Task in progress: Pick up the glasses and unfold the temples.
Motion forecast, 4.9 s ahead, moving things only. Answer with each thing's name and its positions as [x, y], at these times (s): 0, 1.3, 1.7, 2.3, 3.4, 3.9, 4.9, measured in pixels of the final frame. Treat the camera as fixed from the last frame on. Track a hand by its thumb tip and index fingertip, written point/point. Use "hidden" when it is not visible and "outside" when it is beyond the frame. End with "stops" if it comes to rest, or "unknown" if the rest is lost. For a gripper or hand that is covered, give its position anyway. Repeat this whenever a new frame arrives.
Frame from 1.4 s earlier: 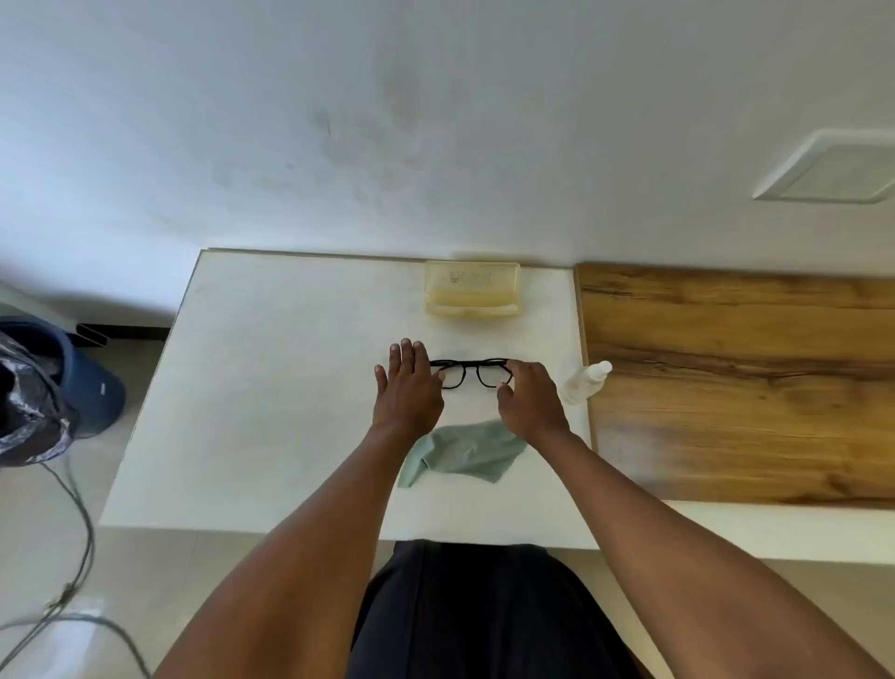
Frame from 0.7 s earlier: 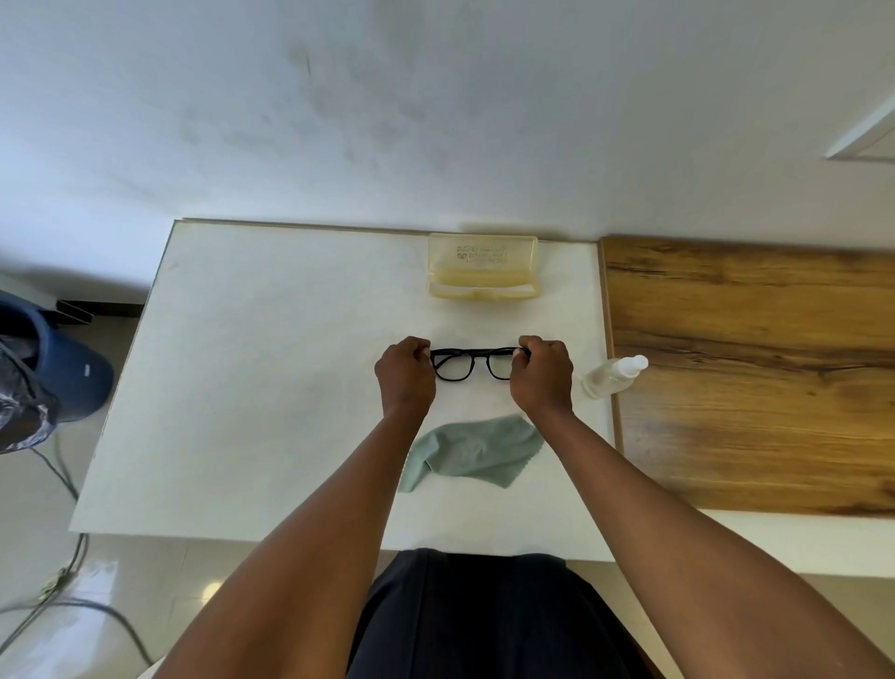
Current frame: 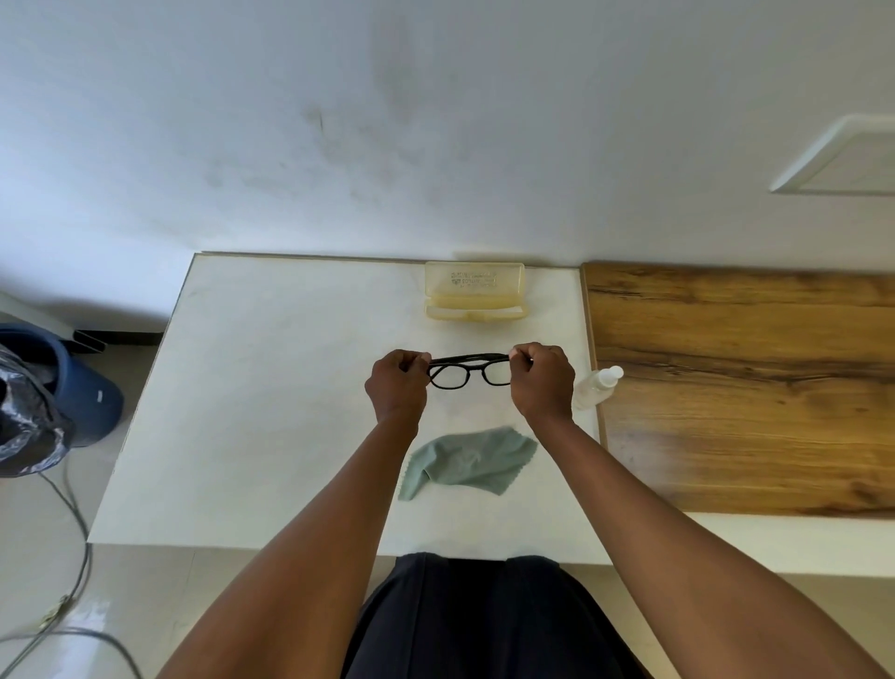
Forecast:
black-framed glasses: [474, 368] [474, 371] [472, 374] [464, 377] [497, 348] [497, 345] [491, 341]
left hand: [423, 355]/[426, 363] [411, 350]/[415, 347] [410, 354]/[413, 353] [399, 362]/[401, 365] [437, 353]/[434, 333] [433, 346]/[434, 329] [434, 345]/[438, 327]
right hand: [521, 352]/[513, 353] [527, 379]/[524, 377] [515, 374]/[507, 366] [524, 339]/[521, 336] [551, 319]/[561, 324] [555, 322]/[556, 332] [547, 315]/[551, 321]

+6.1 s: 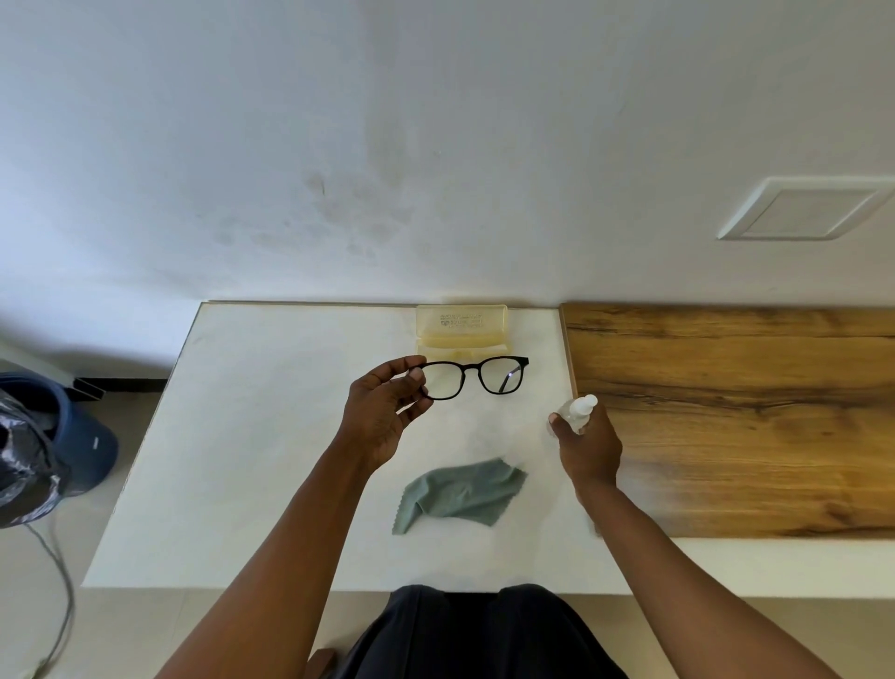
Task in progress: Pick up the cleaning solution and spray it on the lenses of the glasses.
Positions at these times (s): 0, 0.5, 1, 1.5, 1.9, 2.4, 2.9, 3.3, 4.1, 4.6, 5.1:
black-framed glasses: [471, 372] [477, 368] [491, 365] [491, 364] [483, 363] [476, 360] [462, 362] [461, 372] [464, 373] [464, 374] [470, 360]
small clear spray bottle: [575, 416] [522, 408] [487, 417] [477, 414] [518, 404] [537, 400] [558, 411] [559, 424] [565, 435] [571, 432] [526, 422]
right hand: [553, 415]/[573, 406] [497, 424]/[519, 390] [467, 423]/[474, 367] [464, 423]/[467, 370] [503, 413]/[512, 359] [524, 399]/[538, 345] [542, 424]/[565, 379] [544, 434]/[566, 401] [551, 438]/[570, 408] [545, 435]/[590, 405] [516, 400]/[545, 361]

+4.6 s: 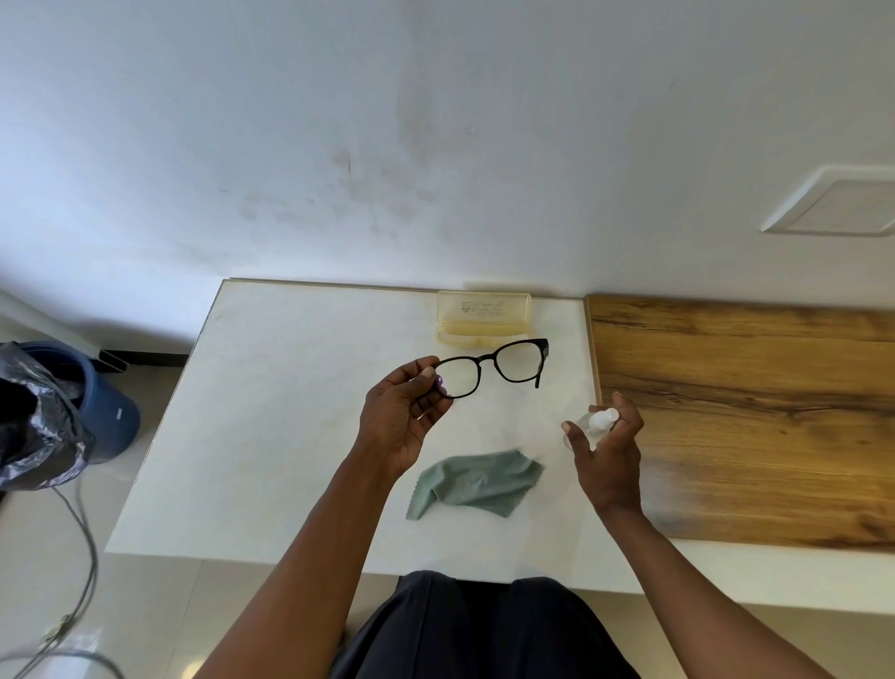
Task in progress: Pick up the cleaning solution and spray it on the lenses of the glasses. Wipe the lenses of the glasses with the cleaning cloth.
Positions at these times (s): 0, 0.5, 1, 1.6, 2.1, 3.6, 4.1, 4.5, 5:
black-framed glasses: [487, 363] [494, 348] [498, 340] [507, 343] [503, 347] [483, 347] [483, 347] [479, 352] [480, 357]
small clear spray bottle: [593, 427] [549, 416] [541, 415] [500, 395] [552, 384] [586, 420] stops
left hand: [431, 373]/[439, 363] [441, 366]/[445, 354] [446, 354]/[449, 344] [455, 358]/[459, 348] [450, 360]/[453, 350] [430, 360]/[435, 351] [428, 361]/[433, 352] [425, 365]/[430, 356] [427, 372]/[432, 361]
right hand: [566, 428]/[614, 400] [540, 391]/[573, 353] [515, 405]/[537, 337] [495, 399]/[494, 340] [547, 392]/[553, 333] [567, 428]/[605, 400] [555, 430]/[588, 412] [521, 467]/[538, 448] [498, 456]/[505, 466]

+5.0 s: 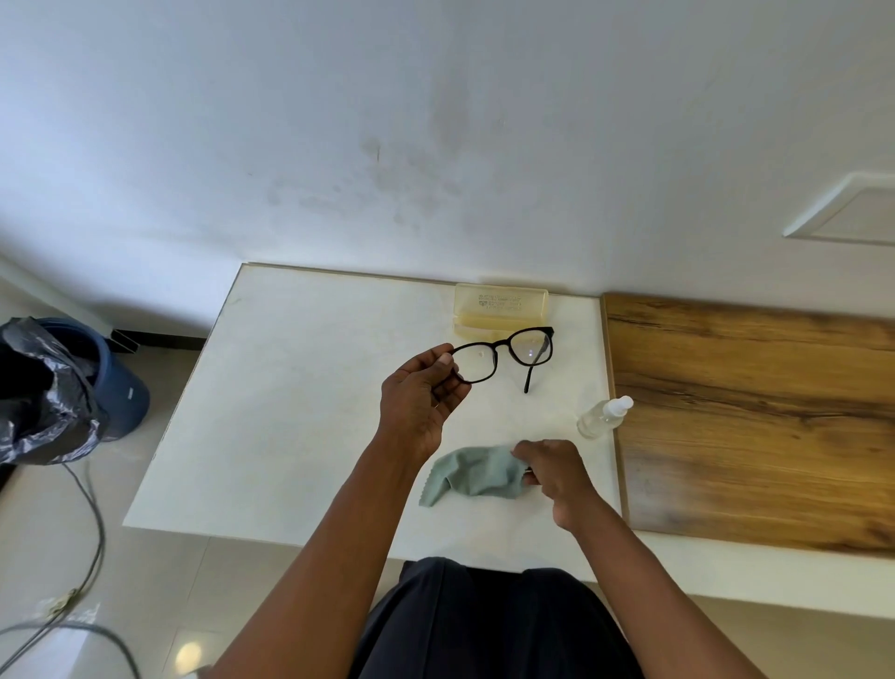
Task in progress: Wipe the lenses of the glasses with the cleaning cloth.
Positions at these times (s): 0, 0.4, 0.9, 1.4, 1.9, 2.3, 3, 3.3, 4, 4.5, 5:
black-framed glasses: [502, 349] [506, 351] [514, 354] [514, 349] [520, 350] [519, 360] [520, 357] [527, 354] [524, 357] [527, 362] [536, 363]
green cleaning cloth: [481, 472] [502, 416] [501, 360] [494, 376] [482, 369] [516, 375] [501, 387] [511, 360] [523, 369] [492, 386] [516, 364]
left hand: [449, 361]/[454, 351] [452, 363]/[457, 353] [461, 369]/[468, 359] [457, 362]/[465, 352] [459, 366]/[471, 354] [458, 370]/[471, 360] [457, 367]/[470, 356] [463, 363]/[476, 353] [460, 366]/[475, 354] [464, 368]/[478, 356] [471, 370]/[486, 359]
right hand: [513, 448]/[520, 458] [511, 398]/[511, 396] [505, 364]/[503, 343] [510, 411]/[501, 374] [493, 399]/[478, 364] [533, 416]/[516, 373] [525, 434]/[504, 386] [528, 406]/[508, 358] [543, 417]/[521, 366] [518, 416]/[493, 378] [530, 411]/[515, 364]

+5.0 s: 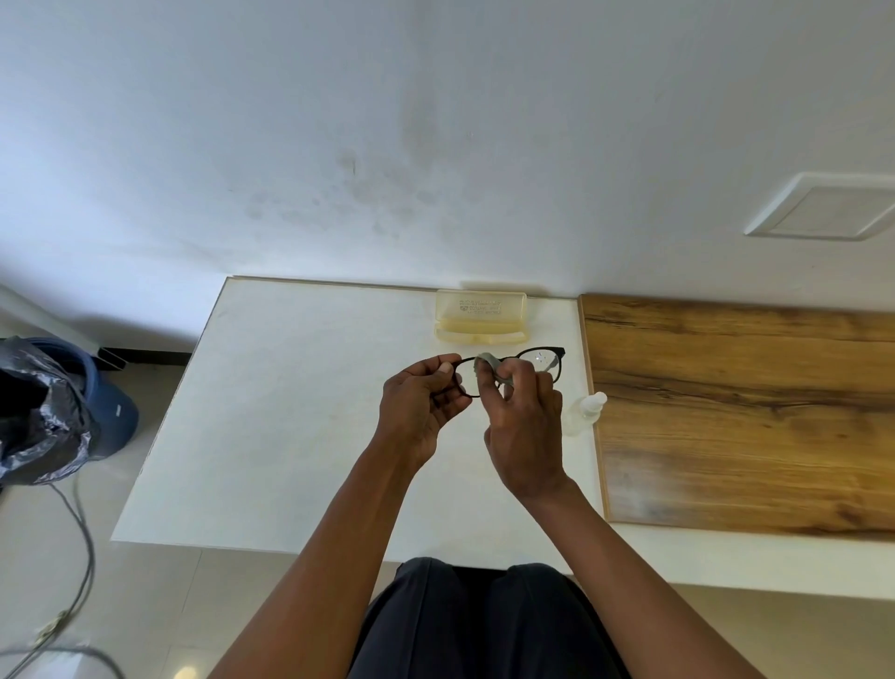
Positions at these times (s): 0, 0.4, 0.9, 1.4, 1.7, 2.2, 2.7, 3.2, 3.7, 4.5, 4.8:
black-framed glasses: [510, 363] [507, 365] [510, 369] [499, 370] [507, 368] [499, 370] [492, 365] [488, 365] [490, 369] [481, 370] [482, 372]
green cleaning cloth: [489, 364] [477, 392] [476, 371] [494, 388] [478, 369] [486, 392] [541, 359] [514, 383] [515, 367] [509, 383] [537, 367]
left hand: [449, 372]/[463, 361] [446, 373]/[460, 362] [448, 375]/[461, 366] [441, 376]/[454, 366] [446, 376]/[459, 367] [440, 374]/[452, 365] [441, 373]/[443, 361] [436, 373]/[440, 362] [439, 378]/[443, 366] [429, 379]/[435, 368] [429, 381]/[435, 369]
right hand: [507, 409]/[490, 365] [504, 428]/[481, 386] [501, 398]/[477, 365] [520, 424]/[496, 383] [503, 398]/[480, 366] [513, 421]/[488, 384] [569, 414]/[548, 354] [547, 443]/[523, 384] [538, 422]/[516, 367] [542, 432]/[513, 382] [567, 419]/[537, 366]

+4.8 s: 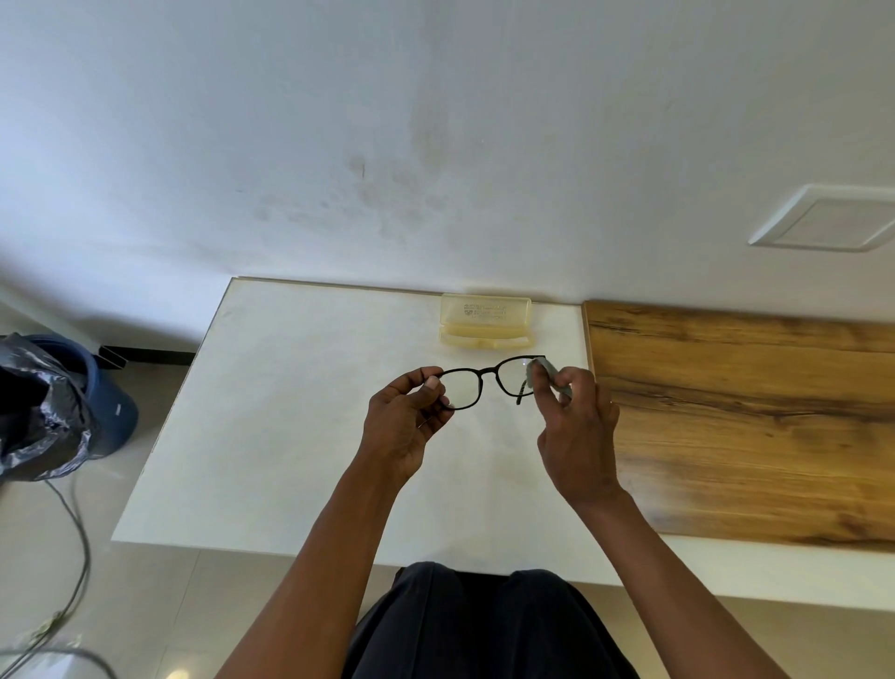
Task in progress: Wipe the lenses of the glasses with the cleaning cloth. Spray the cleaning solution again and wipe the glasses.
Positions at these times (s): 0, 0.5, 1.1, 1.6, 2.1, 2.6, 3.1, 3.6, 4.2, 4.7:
black-framed glasses: [488, 377] [483, 375] [482, 376] [487, 380] [483, 384] [471, 375] [467, 375] [472, 377] [463, 417] [475, 410]
green cleaning cloth: [544, 372] [535, 385] [512, 395] [532, 374] [515, 395] [545, 392] [497, 445] [501, 480] stops
left hand: [435, 385]/[442, 373] [430, 386]/[436, 374] [431, 384]/[435, 374] [435, 387]/[439, 376] [431, 388]/[438, 377] [420, 378]/[423, 369] [417, 379]/[420, 369] [418, 381]/[423, 372] [412, 412]/[419, 400] [435, 406]/[446, 402]
right hand: [573, 425]/[543, 371] [569, 427]/[538, 380] [547, 440]/[516, 392] [563, 433]/[536, 372] [556, 441]/[524, 392] [564, 451]/[555, 400] [501, 452]/[488, 430] [528, 424]/[521, 422] [550, 380]/[543, 382] [528, 354]/[530, 354]

